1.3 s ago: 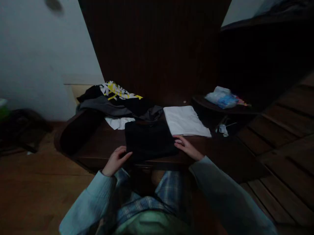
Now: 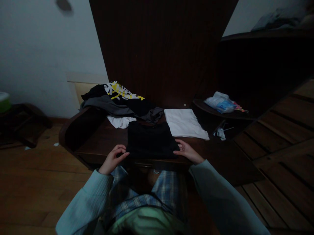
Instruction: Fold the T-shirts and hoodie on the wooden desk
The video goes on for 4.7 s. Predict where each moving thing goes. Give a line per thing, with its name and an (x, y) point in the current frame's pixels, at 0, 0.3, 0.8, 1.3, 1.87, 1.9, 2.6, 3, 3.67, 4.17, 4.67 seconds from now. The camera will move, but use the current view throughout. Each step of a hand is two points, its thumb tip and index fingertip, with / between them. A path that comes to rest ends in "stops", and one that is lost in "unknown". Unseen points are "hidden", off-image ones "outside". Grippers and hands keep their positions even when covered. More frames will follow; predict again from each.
plain black folded T-shirt: (151, 140) (151, 140) (151, 140) (150, 141) (149, 141) (149, 141) (148, 142) (183, 118) (186, 121) (184, 126) (189, 113)
left hand: (129, 153)/(126, 156) (130, 153)/(125, 156) (130, 149)/(124, 156) (133, 145)/(133, 137) (129, 142)/(123, 134) (129, 141)/(124, 134) (134, 142)/(132, 132) (164, 115)/(166, 104) (173, 122)/(176, 115) (169, 119)/(163, 115) (177, 105)/(171, 94)
right hand: (174, 153)/(172, 142) (173, 153)/(172, 143) (172, 148)/(173, 140) (171, 142)/(174, 130) (174, 140)/(175, 137) (175, 139)/(176, 137) (162, 140)/(160, 132) (195, 116)/(195, 107) (197, 119)/(196, 115) (197, 129)/(196, 125) (193, 119)/(197, 114)

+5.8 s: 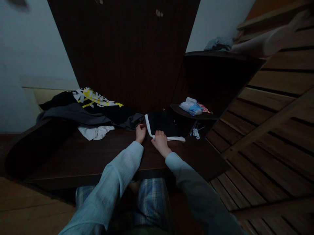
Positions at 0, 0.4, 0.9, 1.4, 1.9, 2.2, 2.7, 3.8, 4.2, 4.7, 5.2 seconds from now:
plain black folded T-shirt: (164, 124) (163, 133) (166, 138) (163, 128) (168, 123) (167, 122) (166, 122) stops
white folded T-shirt: (153, 135) (156, 147) (160, 155) (161, 141) (167, 134) (162, 134) (155, 130) (159, 136) stops
black T-shirt with yellow and white print: (94, 101) (94, 101) (94, 101) (94, 101) (94, 101) (94, 101) (94, 101) (99, 109) (110, 124) (129, 131) (131, 143)
right hand: (154, 139)/(155, 134) (163, 150)/(159, 146) (176, 158)/(169, 153) (175, 144)/(168, 138) (177, 134)/(175, 130) (162, 132)/(162, 127) (158, 132)/(158, 127) (132, 132)/(131, 132) (139, 133)/(138, 132) (156, 127)/(161, 124) (137, 132)/(140, 127)

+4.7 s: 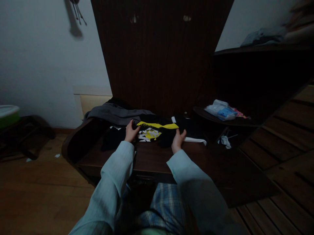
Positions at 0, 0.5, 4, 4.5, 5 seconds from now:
black T-shirt with yellow and white print: (151, 132) (153, 144) (153, 164) (154, 167) (151, 164)
left hand: (138, 127)/(134, 120) (153, 150)/(152, 149) unknown
right hand: (177, 130)/(183, 127) (159, 133)/(161, 129) (175, 130)/(174, 131) (180, 127)/(176, 132) (172, 130)/(172, 131)

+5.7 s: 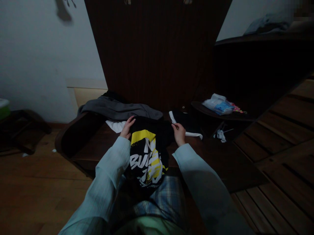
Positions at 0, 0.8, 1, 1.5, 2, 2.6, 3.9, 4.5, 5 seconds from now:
black T-shirt with yellow and white print: (147, 158) (153, 161) (148, 162) (151, 152) (150, 160) (149, 162) (148, 163) stops
left hand: (136, 120)/(135, 116) (136, 127)/(134, 128) (123, 124)/(123, 125) (103, 108)/(106, 110) (118, 130)/(117, 128) (130, 127)/(129, 129) (130, 128)/(129, 131) (129, 123)/(129, 124) (130, 138)/(132, 138)
right hand: (172, 124)/(172, 125) (187, 119)/(186, 121) (179, 129)/(180, 130) (209, 102)/(204, 101) (180, 124)/(178, 124) (177, 126)/(176, 126) (177, 126)/(175, 126) (170, 126)/(170, 127) (180, 134)/(182, 136)

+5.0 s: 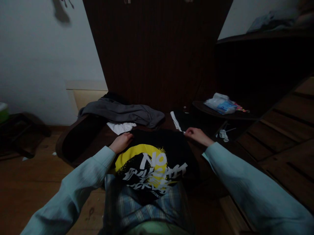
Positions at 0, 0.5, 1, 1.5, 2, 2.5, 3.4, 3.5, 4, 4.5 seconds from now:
black T-shirt with yellow and white print: (151, 168) (152, 167) (158, 153) (155, 160) (155, 162) (153, 163) (150, 170) (150, 170) (151, 169) (150, 167)
left hand: (132, 140)/(135, 140) (121, 144)/(118, 143) (118, 130)/(113, 130) (120, 138)/(118, 135) (116, 138)/(116, 137) (112, 135)/(112, 135) (126, 137)/(127, 134) (127, 138)/(127, 135) (122, 137)/(124, 134) (129, 132)/(127, 130)
right hand: (183, 135)/(185, 137) (188, 150)/(191, 152) (197, 119)/(200, 121) (191, 141)/(192, 140) (194, 136)/(196, 132) (188, 135)/(187, 136) (176, 136)/(173, 130) (174, 136)/(171, 130) (177, 132)/(174, 131) (158, 137)/(156, 130)

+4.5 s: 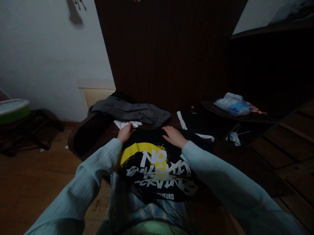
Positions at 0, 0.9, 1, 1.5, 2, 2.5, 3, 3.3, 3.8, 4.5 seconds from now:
black T-shirt with yellow and white print: (155, 166) (154, 163) (154, 163) (149, 165) stops
left hand: (135, 130)/(133, 129) (122, 135)/(119, 136) (119, 138)/(116, 138) (118, 132)/(117, 135) (114, 141)/(116, 133) (107, 136)/(109, 133) (101, 132)/(102, 135) (103, 132)/(103, 136) (106, 131)/(107, 134) (116, 169)/(118, 154)
right hand: (163, 137)/(162, 130) (157, 138)/(157, 131) (156, 137)/(156, 131) (135, 152)/(131, 145) (138, 151)/(134, 145) (138, 151)/(134, 144) (138, 151)/(134, 144) (138, 151)/(135, 144) (124, 151)/(124, 144) (130, 140)/(130, 133)

